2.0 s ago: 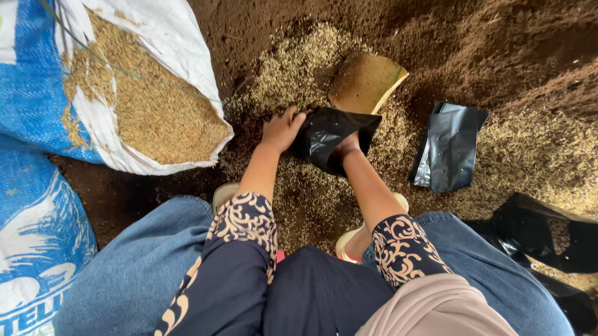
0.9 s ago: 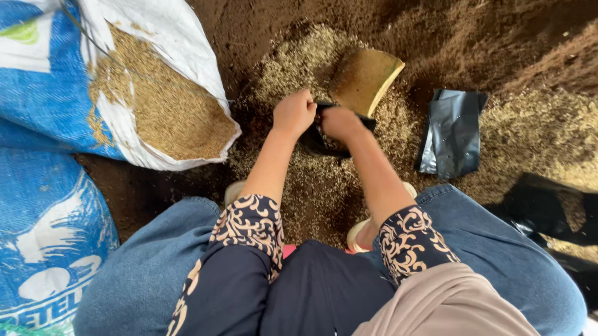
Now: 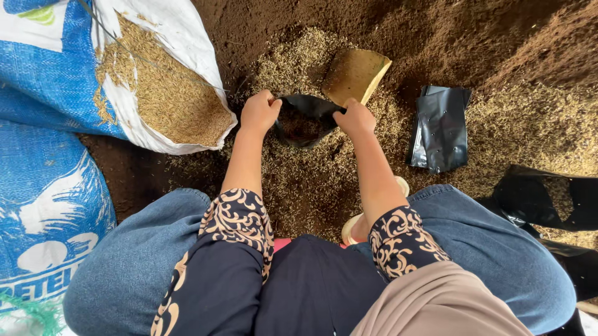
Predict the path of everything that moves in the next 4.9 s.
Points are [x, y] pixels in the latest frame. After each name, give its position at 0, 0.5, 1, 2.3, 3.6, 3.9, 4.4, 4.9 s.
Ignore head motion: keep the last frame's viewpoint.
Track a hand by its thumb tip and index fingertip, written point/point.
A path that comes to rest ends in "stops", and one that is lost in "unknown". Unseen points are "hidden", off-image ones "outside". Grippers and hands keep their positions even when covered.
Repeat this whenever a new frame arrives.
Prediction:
yellowish plastic scoop: [356, 77] [356, 77] [358, 82] [346, 72] [324, 69] [326, 83] [382, 131] [355, 148]
left hand: [281, 102]/[271, 103] [324, 88]/[317, 90] [289, 61]/[288, 64] [319, 68]/[304, 62] [280, 90]/[275, 84] [281, 88]/[277, 82] [263, 128]/[256, 123] [328, 161]/[296, 150]
right hand: [338, 111]/[345, 107] [367, 87]/[368, 90] [367, 100]/[384, 87] [354, 95]/[365, 73] [350, 94]/[361, 51] [358, 89]/[368, 61] [397, 137]/[411, 120] [368, 156]/[377, 141]

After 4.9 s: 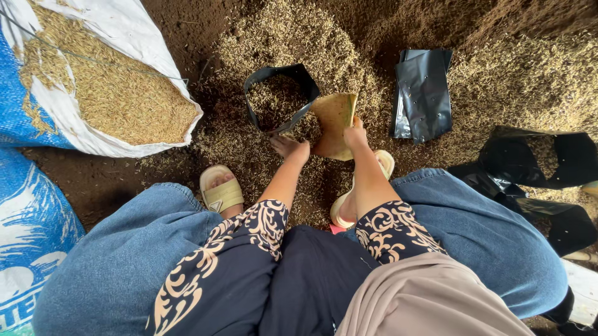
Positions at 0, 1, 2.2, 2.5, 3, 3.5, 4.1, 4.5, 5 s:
black plastic planting bag: [279, 97] [279, 97] [278, 98] [280, 98] [285, 81] [304, 90] [306, 94] [294, 93] [286, 92]
yellowish plastic scoop: [334, 125] [293, 45] [356, 68] stops
left hand: [307, 141]/[272, 133] [216, 52]/[217, 42] [237, 80]/[234, 96] [252, 89]/[248, 102] [256, 83]/[257, 90] [261, 112]/[262, 107] [268, 97]/[266, 98] [260, 57]/[257, 62] [259, 85]/[252, 88]
right hand: [348, 132]/[356, 115] [321, 60]/[331, 18] [311, 76]/[316, 85] [309, 87]/[316, 96] [263, 102]/[281, 99] [318, 102]/[331, 106] [325, 117]/[334, 121] [312, 74]/[312, 67] [315, 86]/[320, 88]

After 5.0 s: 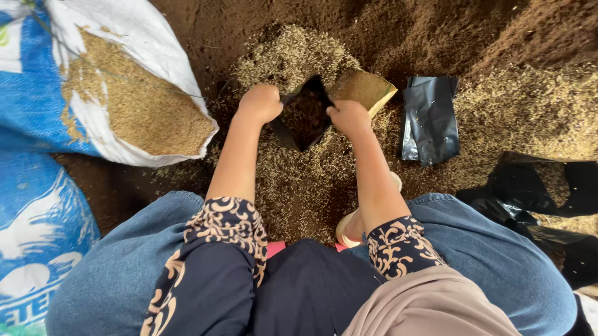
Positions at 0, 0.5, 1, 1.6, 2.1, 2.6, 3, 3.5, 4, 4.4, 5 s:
black plastic planting bag: [304, 114] [297, 110] [311, 106] [319, 110] [321, 103] [295, 116] [293, 113] [340, 113] [532, 182] [531, 280] [482, 292]
left hand: [279, 108]/[272, 110] [294, 116]/[282, 120] [306, 114]/[304, 121] [283, 120]/[279, 118] [272, 94]/[274, 101] [274, 123]/[268, 126] [274, 118]/[260, 121] [317, 108]/[303, 114] [506, 154]/[487, 149] [509, 246]/[497, 237] [471, 228]/[463, 225]
right hand: [331, 109]/[335, 111] [320, 83]/[339, 78] [321, 90]/[332, 98] [327, 110]/[334, 113] [308, 103]/[314, 98] [320, 110]/[326, 114] [320, 110]/[335, 113] [371, 107]/[375, 109] [551, 196]/[563, 200] [546, 306]/[540, 321] [515, 296]/[518, 310]

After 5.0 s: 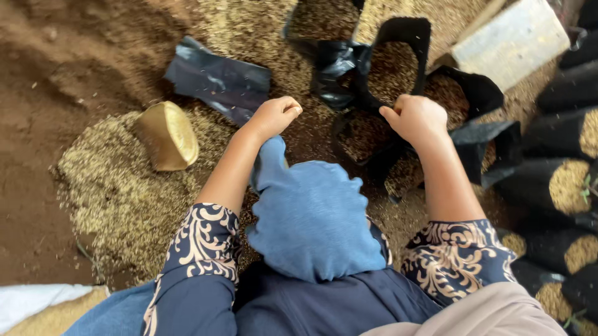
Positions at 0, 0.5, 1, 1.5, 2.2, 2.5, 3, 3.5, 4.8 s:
black plastic planting bag: [220, 81] [220, 81] [231, 43] [219, 49] outside outside outside [43, 209] [50, 178]
left hand: [299, 111]/[299, 112] [214, 121]/[216, 121] [180, 139]/[186, 136] [160, 153]/[166, 150] [39, 193]/[16, 181] [13, 209]/[6, 190] [6, 214]/[2, 206] [17, 216]/[30, 212] [88, 209]/[93, 206]
right hand: [382, 112]/[399, 116] [191, 43]/[201, 28] [205, 69]/[204, 43] [203, 43]/[207, 35] [31, 170]/[42, 169] [8, 179]/[14, 178] outside/[2, 195] [38, 158]/[37, 159] [111, 168]/[125, 165]

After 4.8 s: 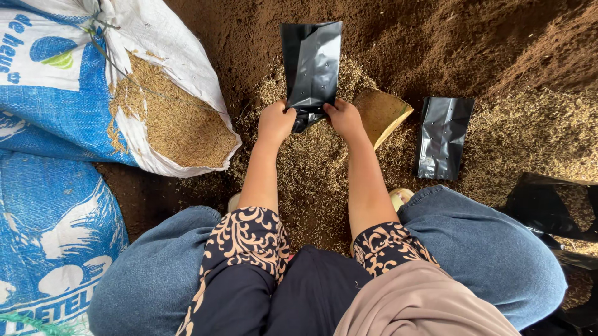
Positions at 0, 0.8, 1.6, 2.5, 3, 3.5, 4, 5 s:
black plastic planting bag: [311, 73] [299, 111] [290, 104] [299, 99] [302, 105] [302, 116] [303, 112] [307, 86]
left hand: [293, 109]/[291, 109] [284, 99]/[287, 98] [306, 100]/[303, 94] [316, 105]/[312, 93] [316, 107]/[314, 98] [306, 103]/[306, 104] [285, 97]/[285, 98] [300, 110]/[293, 114]
right hand: [325, 105]/[328, 112] [319, 112]/[312, 101] [312, 99]/[309, 101] [321, 94]/[317, 99] [323, 93]/[321, 102] [311, 99]/[313, 102] [331, 97]/[333, 100] [316, 108]/[322, 116]

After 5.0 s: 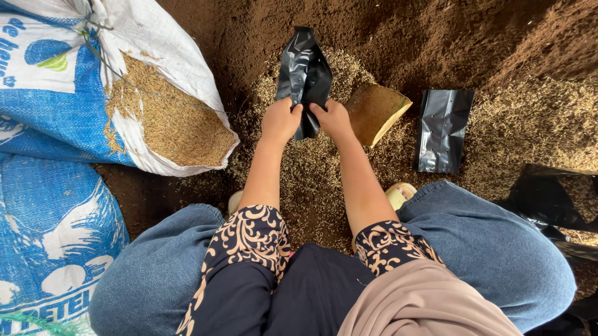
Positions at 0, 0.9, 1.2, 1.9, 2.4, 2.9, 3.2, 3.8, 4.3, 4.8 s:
yellowish plastic scoop: [378, 113] [378, 113] [378, 113] [378, 113] [378, 113] [378, 113] [378, 113] [378, 113] [378, 113] [365, 109]
black plastic planting bag: [305, 81] [331, 106] [323, 103] [319, 93] [313, 108] [309, 111] [303, 118] [304, 119] [306, 124] [276, 83]
left hand: [298, 105]/[292, 110] [326, 118]/[322, 112] [292, 98]/[292, 101] [293, 109]/[285, 98] [291, 98]/[294, 92] [288, 104]/[282, 91] [287, 107]/[284, 103] [273, 121]/[267, 111] [282, 122]/[279, 113] [254, 100]/[251, 97]
right hand: [314, 103]/[321, 112] [346, 95]/[342, 99] [359, 89]/[352, 94] [346, 98]/[345, 92] [341, 110]/[344, 95] [328, 116]/[336, 97] [319, 112]/[325, 106] [338, 116]/[334, 106] [334, 128]/[339, 103] [383, 99]/[393, 96]

